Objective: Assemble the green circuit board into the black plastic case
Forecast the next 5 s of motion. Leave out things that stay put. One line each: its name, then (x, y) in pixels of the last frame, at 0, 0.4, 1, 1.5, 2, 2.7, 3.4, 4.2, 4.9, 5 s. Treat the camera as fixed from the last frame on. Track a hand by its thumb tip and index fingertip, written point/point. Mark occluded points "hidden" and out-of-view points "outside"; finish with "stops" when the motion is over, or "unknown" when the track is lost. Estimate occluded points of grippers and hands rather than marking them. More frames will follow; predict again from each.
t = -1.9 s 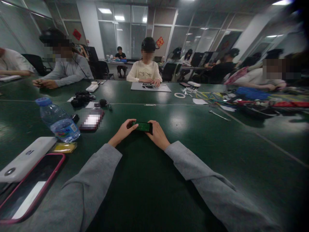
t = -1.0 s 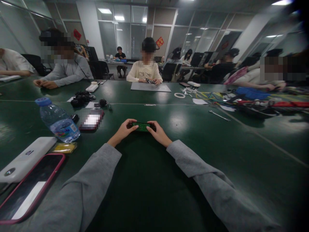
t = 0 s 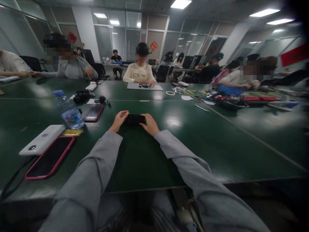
black plastic case with green circuit board: (137, 119) (134, 129) stops
left hand: (128, 113)/(128, 112) (127, 126)/(126, 122) (127, 124)/(127, 122) (128, 126)/(127, 123) (128, 126)/(127, 124) (128, 127)/(127, 124) (123, 123)/(120, 120) (124, 129)/(112, 128) (126, 137)/(117, 133) (126, 138)/(117, 134)
right hand: (141, 123)/(140, 116) (142, 134)/(139, 126) (139, 135)/(140, 126) (137, 136)/(139, 126) (137, 136)/(139, 125) (138, 134)/(140, 125) (137, 134)/(139, 125) (151, 124)/(158, 125) (145, 127)/(153, 125) (145, 129)/(153, 125)

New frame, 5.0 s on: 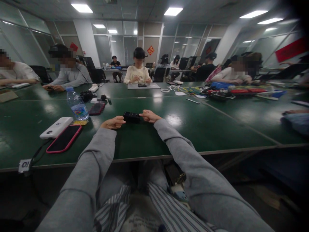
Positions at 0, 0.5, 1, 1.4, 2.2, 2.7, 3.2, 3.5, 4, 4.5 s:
left hand: (125, 122)/(118, 119) (126, 121)/(118, 120) (124, 115)/(115, 116) (125, 115)/(117, 117) stops
right hand: (140, 115)/(147, 113) (133, 121)/(140, 119) (134, 117)/(140, 119) (132, 119)/(138, 120) (137, 112)/(143, 116) (140, 111)/(147, 115) stops

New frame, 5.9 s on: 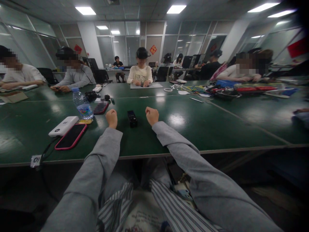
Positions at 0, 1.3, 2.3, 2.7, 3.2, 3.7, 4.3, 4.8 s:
left hand: (115, 115)/(117, 115) (125, 117)/(123, 113) unknown
right hand: (149, 112)/(146, 114) (139, 117)/(141, 112) (141, 114)/(144, 106) (139, 113)/(144, 105) (138, 113)/(143, 105) (138, 112)/(143, 105) (136, 114)/(143, 107) unknown

